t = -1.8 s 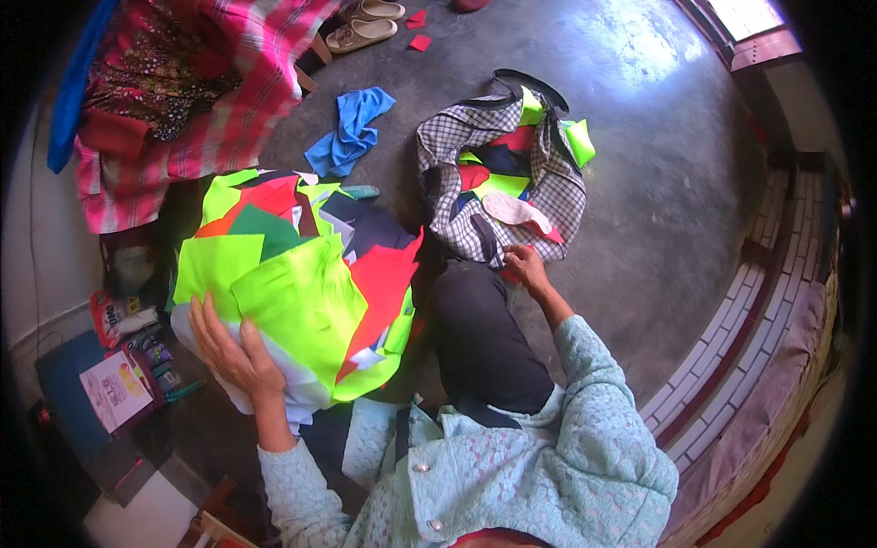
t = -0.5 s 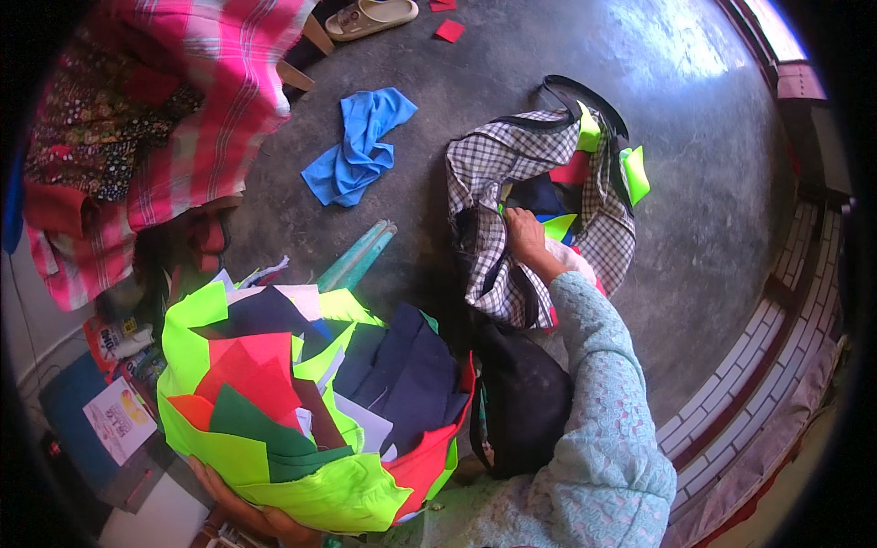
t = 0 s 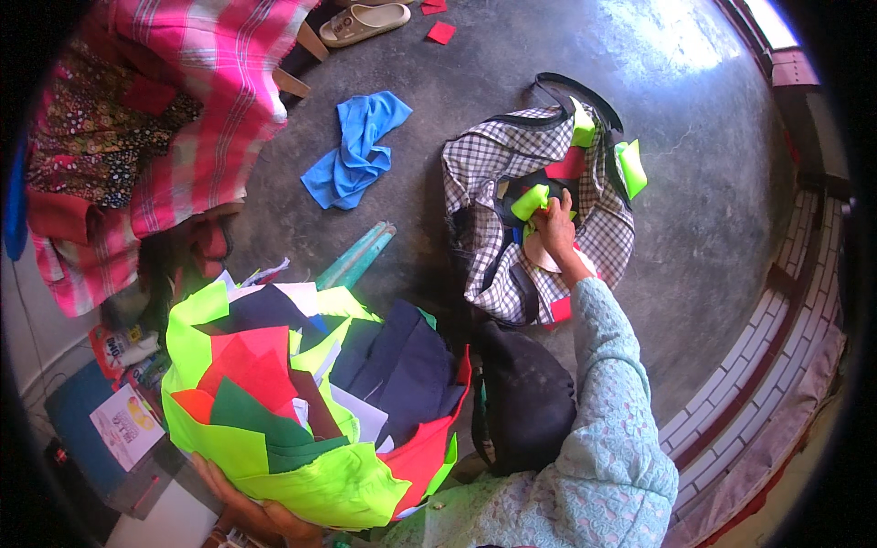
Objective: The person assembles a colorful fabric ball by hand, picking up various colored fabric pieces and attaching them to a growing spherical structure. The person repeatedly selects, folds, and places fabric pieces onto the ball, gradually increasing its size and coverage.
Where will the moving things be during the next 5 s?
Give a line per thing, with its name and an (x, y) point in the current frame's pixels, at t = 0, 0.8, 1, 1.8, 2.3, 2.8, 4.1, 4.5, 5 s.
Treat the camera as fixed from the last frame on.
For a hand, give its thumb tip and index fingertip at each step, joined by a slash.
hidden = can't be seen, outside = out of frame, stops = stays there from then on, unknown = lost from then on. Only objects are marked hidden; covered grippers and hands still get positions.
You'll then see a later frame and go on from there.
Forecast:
multicolored fabric ball: (315, 400) (303, 391) (306, 381) (297, 384) stops
neon green fabric piece: hidden hidden hidden hidden hidden (526, 471) (498, 480) (495, 491) (504, 498)
blue fabric piece: hidden (516, 235) (522, 252) (493, 455) (492, 461) (506, 453) (495, 454) (499, 466) (510, 478)
neon green fabric piece: (530, 201) (572, 200) (642, 201) (555, 431) (555, 441) (603, 463) (534, 457) (532, 474) (532, 484)
left hand: (267, 502)/(207, 454) (271, 484)/(219, 449) (267, 464)/(211, 437) (244, 481)/(201, 455) (524, 479)/(485, 487) (480, 481)/(505, 481) (476, 480)/(469, 491) (470, 485)/(468, 498) (495, 499)/(495, 512)
right hand: (536, 216)/(549, 203) (562, 213)/(567, 200) (629, 216)/(633, 196) (536, 452)/(540, 429) (534, 455)/(540, 437) (583, 471)/(582, 443) (523, 466)/(530, 454) (531, 471)/(522, 474) (509, 507)/(530, 469)

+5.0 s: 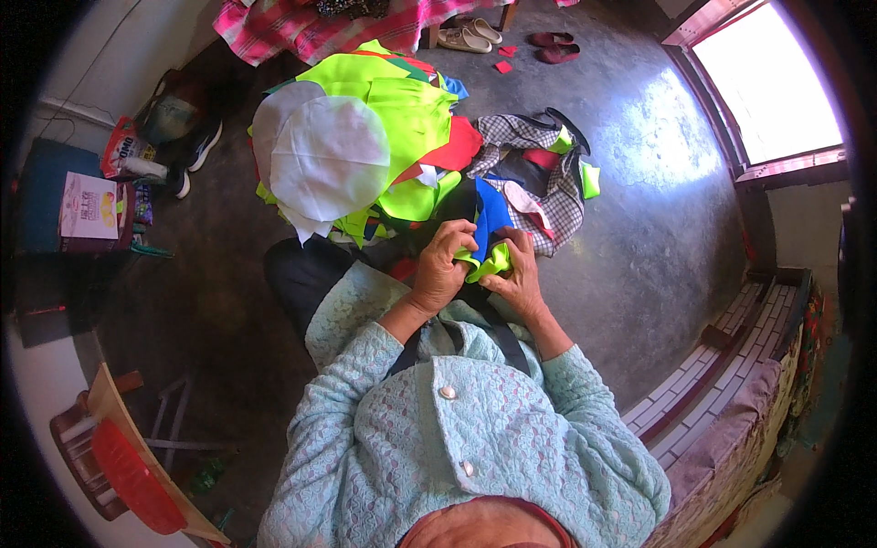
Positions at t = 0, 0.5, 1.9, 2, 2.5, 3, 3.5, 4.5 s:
neon green fabric piece: (476, 262) (482, 257) (465, 239) (464, 239) (448, 242) (439, 179) (350, 53) (314, 81)
blue fabric piece: (491, 215) (498, 214) (506, 234) (506, 233) (516, 246) (507, 245) stops
neon green fabric piece: (499, 258) (504, 255) (529, 261) (529, 263) (538, 270) (504, 280) stops
left hand: (468, 257)/(473, 245) (477, 264)/(487, 240) (422, 236)/(434, 234) (418, 226)/(439, 228) (431, 240)/(440, 218) (430, 192)/(440, 160) (337, 53)/(337, 36) (480, 240)/(483, 224)
right hand: (475, 282)/(497, 252) (487, 260)/(496, 252) (513, 256)/(522, 260) (513, 258)/(522, 262) (532, 259)/(544, 268) (511, 268)/(528, 271) (510, 266)/(526, 269) (501, 265)/(516, 266)

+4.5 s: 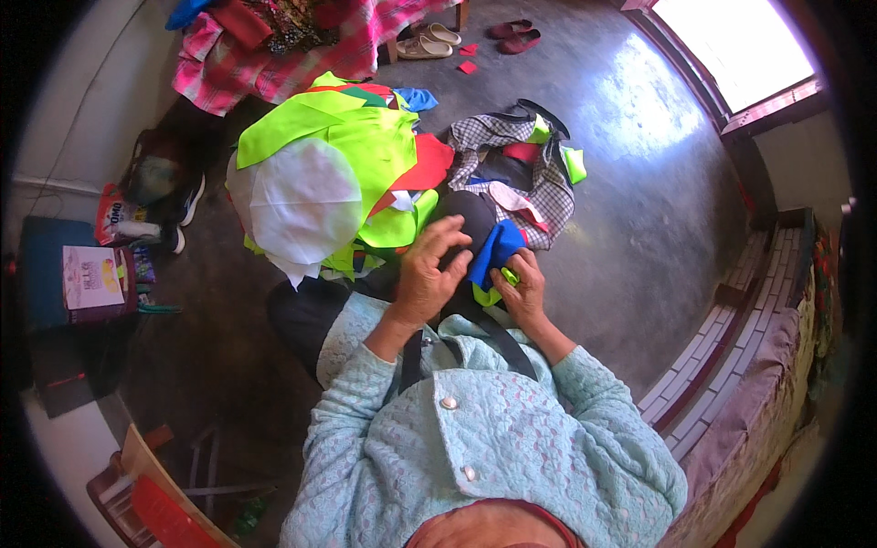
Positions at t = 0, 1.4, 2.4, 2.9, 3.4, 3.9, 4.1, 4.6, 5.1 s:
blue fabric piece: (496, 251) (505, 236) (436, 204) (337, 87) (335, 102) (335, 102) (338, 102) stops
left hand: (465, 255)/(465, 239) (498, 252)/(479, 244) (409, 176)/(419, 184) (319, 100)/(321, 103) (324, 111)/(320, 118) (366, 121)/(358, 109) (373, 116)/(366, 113) (390, 124)/(381, 113) (416, 170)/(408, 148)
right hand: (494, 273)/(509, 271) (478, 285)/(483, 259) (486, 277)/(496, 267) (487, 276)/(495, 267) (486, 275)/(495, 265) stops

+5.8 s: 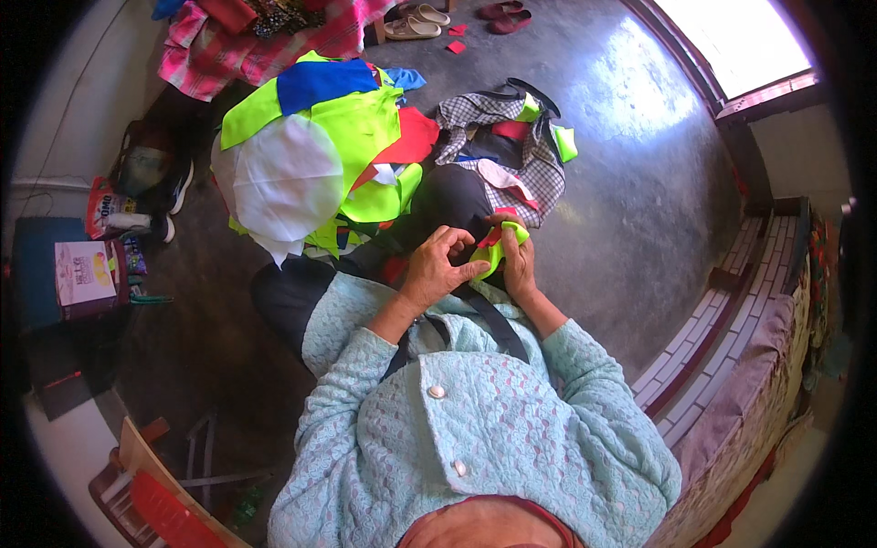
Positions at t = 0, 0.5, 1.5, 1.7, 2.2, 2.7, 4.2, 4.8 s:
neon green fabric piece: (496, 251) (460, 231) (261, 149) (254, 153) (252, 153) (238, 155) stops
red fabric piece: (489, 238) (494, 242) (475, 224) (477, 226) (476, 224) (483, 225) (381, 201) (301, 177)
left hand: (485, 269)/(470, 243) (434, 223)/(438, 217) (223, 146)/(227, 136) (228, 158)/(231, 148) (230, 173)/(209, 162) (309, 191)/(293, 177) (380, 212)/(374, 195) (283, 192)/(249, 171)
right hand: (506, 228)/(494, 219) (478, 251)/(489, 230) (479, 239)/(491, 227) (480, 239)/(491, 228) (482, 240)/(493, 228) stops

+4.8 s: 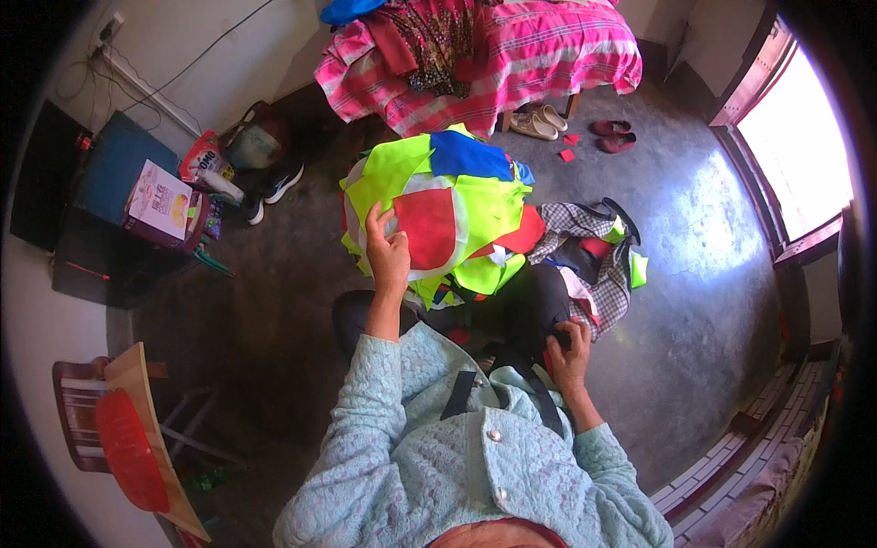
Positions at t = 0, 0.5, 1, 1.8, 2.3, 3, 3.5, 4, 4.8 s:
black triangular fabric piece: (562, 337) (561, 339) (564, 335) (564, 333) (542, 310) (508, 204) (468, 209) stops
left hand: (404, 233)/(382, 202) (400, 226)/(387, 203) (510, 299)/(512, 281) (547, 337)/(540, 328) (518, 305)/(511, 306) (468, 198)/(461, 195) (439, 226)/(430, 226) (466, 274)/(453, 270) (555, 360)/(550, 350)
right hand: (553, 340)/(562, 328) (554, 340)/(563, 328) (549, 342)/(572, 317) (556, 343)/(570, 320) (560, 344)/(567, 323) (561, 343)/(563, 326) (562, 343)/(564, 327) (557, 341)/(579, 316) (603, 334)/(581, 319)

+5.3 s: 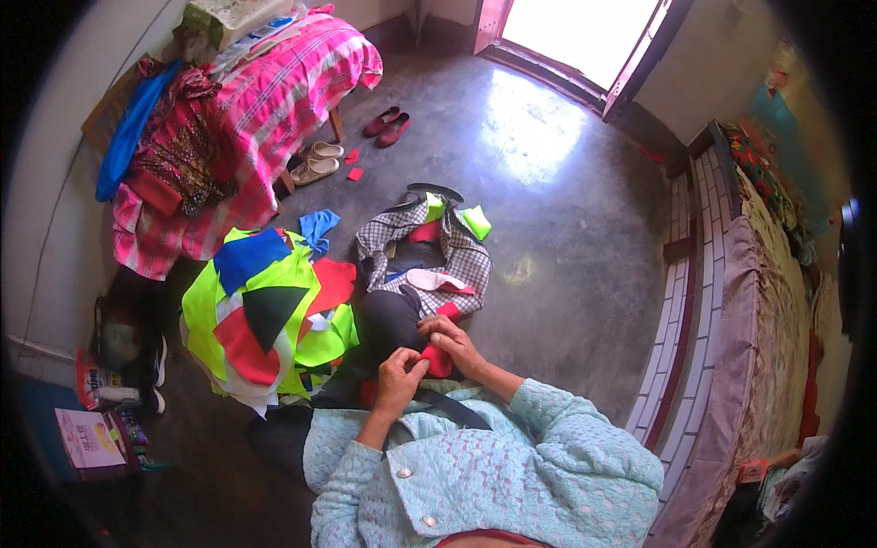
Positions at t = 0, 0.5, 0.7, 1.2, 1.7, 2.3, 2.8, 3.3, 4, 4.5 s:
red fabric piece: (434, 359) (423, 360) (420, 360) (427, 355) (411, 337) (341, 313) (224, 305) (231, 300) stops
left hand: (426, 360)/(420, 363) (415, 358)/(413, 359) (413, 358)/(413, 357) (412, 359)/(413, 358) (372, 355)/(374, 350) (327, 322)/(327, 316) (196, 329)/(193, 327) (256, 315)/(231, 301) (259, 313)/(236, 303) (261, 309)/(237, 298)
right hand: (434, 338)/(424, 334) (422, 350)/(420, 341) (418, 351)/(414, 339) (428, 340)/(423, 338) (454, 318)/(448, 314) (436, 328)/(435, 338) (427, 335)/(429, 340) (429, 336)/(432, 341) (432, 331)/(437, 337) (431, 328)/(436, 331)

